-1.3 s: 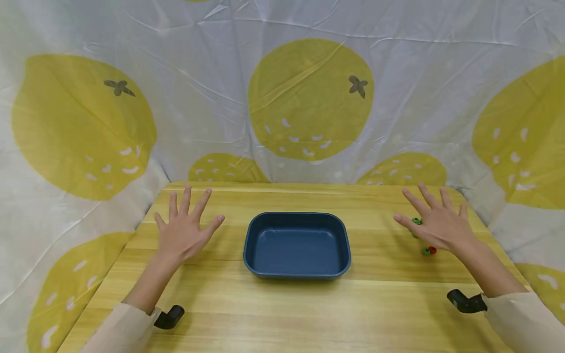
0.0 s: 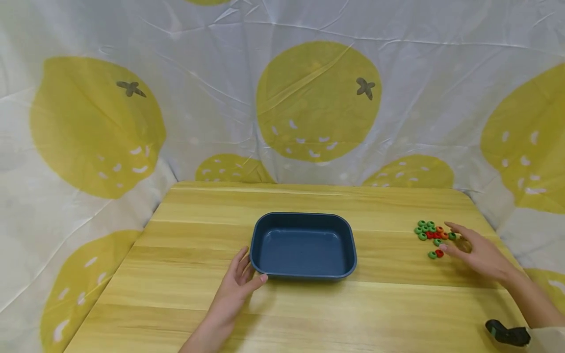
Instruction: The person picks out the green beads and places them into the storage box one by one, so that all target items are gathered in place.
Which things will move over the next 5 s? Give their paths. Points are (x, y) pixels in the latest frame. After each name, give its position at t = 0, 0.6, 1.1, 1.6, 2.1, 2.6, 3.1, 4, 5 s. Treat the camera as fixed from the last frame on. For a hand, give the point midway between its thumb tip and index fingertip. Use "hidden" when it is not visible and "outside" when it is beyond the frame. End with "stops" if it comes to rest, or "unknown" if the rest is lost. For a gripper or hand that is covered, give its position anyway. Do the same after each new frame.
green bead: hidden (445, 247) (445, 246) (446, 241) (433, 232) (408, 220) (386, 216) (343, 209) (283, 213)
right hand: (441, 235) (439, 249) (439, 248) (438, 245) (426, 235) (401, 221) (380, 218) (336, 212) (276, 215)

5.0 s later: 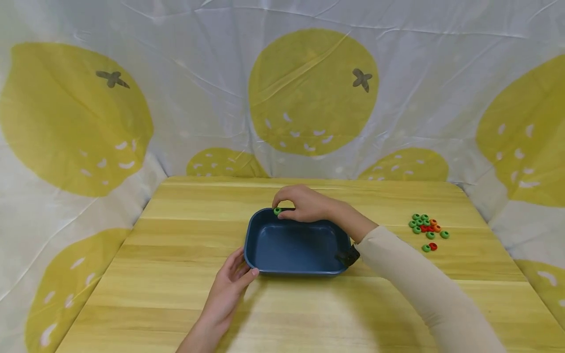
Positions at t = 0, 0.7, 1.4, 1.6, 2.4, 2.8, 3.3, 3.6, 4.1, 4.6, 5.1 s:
green bead: (277, 211) (270, 227) stops
right hand: (270, 213) (284, 211) (313, 208) (326, 207) (359, 208) (372, 210) (392, 212) (406, 216) (429, 225) (439, 236) (440, 235)

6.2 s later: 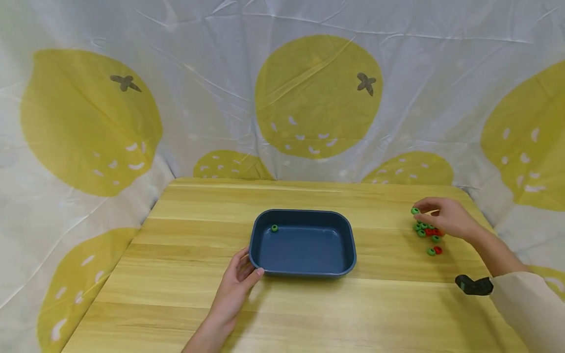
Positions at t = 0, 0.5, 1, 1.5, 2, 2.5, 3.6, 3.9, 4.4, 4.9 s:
green bead: (415, 211) (389, 205) (361, 199) (332, 198) (310, 206) (292, 211) (282, 234) stops
right hand: (409, 212) (382, 207) (355, 202) (326, 202) (303, 209) (285, 215) (307, 211) (327, 208) (362, 204) (394, 204)

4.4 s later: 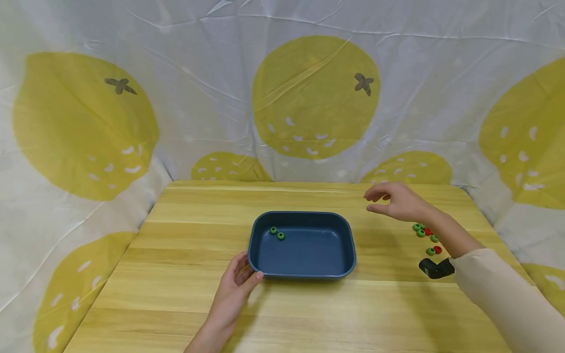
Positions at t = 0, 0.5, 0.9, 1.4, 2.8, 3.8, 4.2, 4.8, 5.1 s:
green bead: (434, 238) (434, 238) (434, 238) (434, 238) (434, 237) (411, 225) (398, 220) (373, 213) (363, 211)
right hand: (361, 204) (393, 204) (415, 211) (434, 226) (429, 241) (406, 229) (393, 224) (369, 217) (359, 215)

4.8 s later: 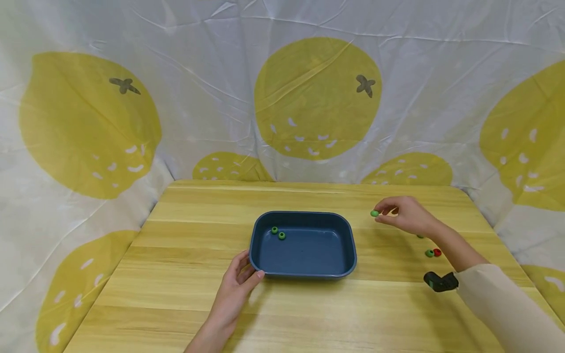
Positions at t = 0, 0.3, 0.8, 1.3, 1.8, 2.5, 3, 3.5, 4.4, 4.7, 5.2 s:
green bead: (374, 213) (364, 211) (352, 208) (336, 205) (315, 202) (289, 217) (303, 263) stops
right hand: (370, 218) (360, 216) (348, 212) (332, 208) (311, 207) (285, 212) (292, 211) (314, 208) (350, 210) (361, 213) (382, 219)

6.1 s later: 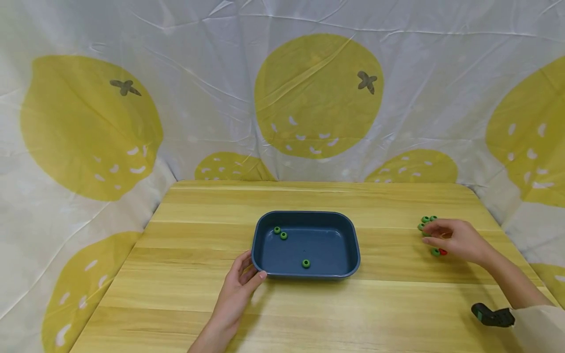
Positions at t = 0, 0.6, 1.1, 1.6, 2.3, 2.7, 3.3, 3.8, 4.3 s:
green bead: (435, 252) (435, 252) (434, 250) (431, 242) (409, 227) (396, 221) (374, 213) (354, 209) (332, 206)
right hand: (419, 237) (428, 250) (428, 253) (425, 245) (403, 230) (389, 224) (369, 216) (348, 213) (326, 211)

